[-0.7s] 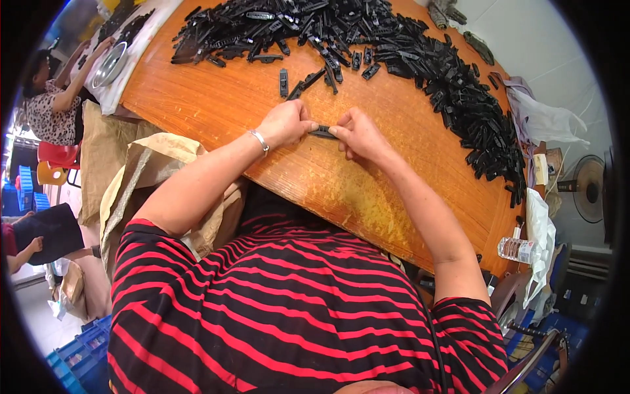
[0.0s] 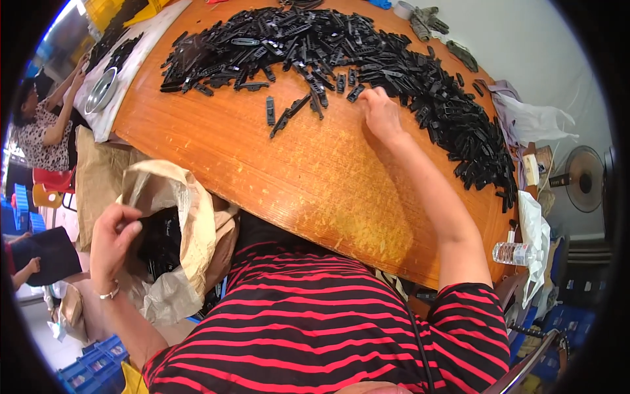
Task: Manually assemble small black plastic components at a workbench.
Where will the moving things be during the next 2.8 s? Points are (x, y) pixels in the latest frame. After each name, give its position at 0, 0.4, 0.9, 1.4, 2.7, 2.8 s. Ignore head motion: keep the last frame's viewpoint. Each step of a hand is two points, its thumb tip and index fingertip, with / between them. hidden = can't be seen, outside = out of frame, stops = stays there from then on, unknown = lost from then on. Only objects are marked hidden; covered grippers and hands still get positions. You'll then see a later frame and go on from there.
black plastic clip base: (355, 93) (354, 110) (300, 166) (309, 166) (310, 171) (311, 171)
slim black plastic clip lever: (279, 124) (279, 124) (291, 128) (307, 150) (311, 165) (311, 165)
left hand: (134, 219)/(134, 215) (261, 128)/(252, 124) (281, 135)/(276, 125) (303, 154)/(297, 143) (301, 163)/(290, 155) (302, 163)/(292, 156)
right hand: (365, 104)/(362, 96) (357, 108)/(361, 104) (304, 161)/(308, 157) (319, 138)/(321, 144) (315, 164)/(327, 159) (316, 163)/(327, 159)

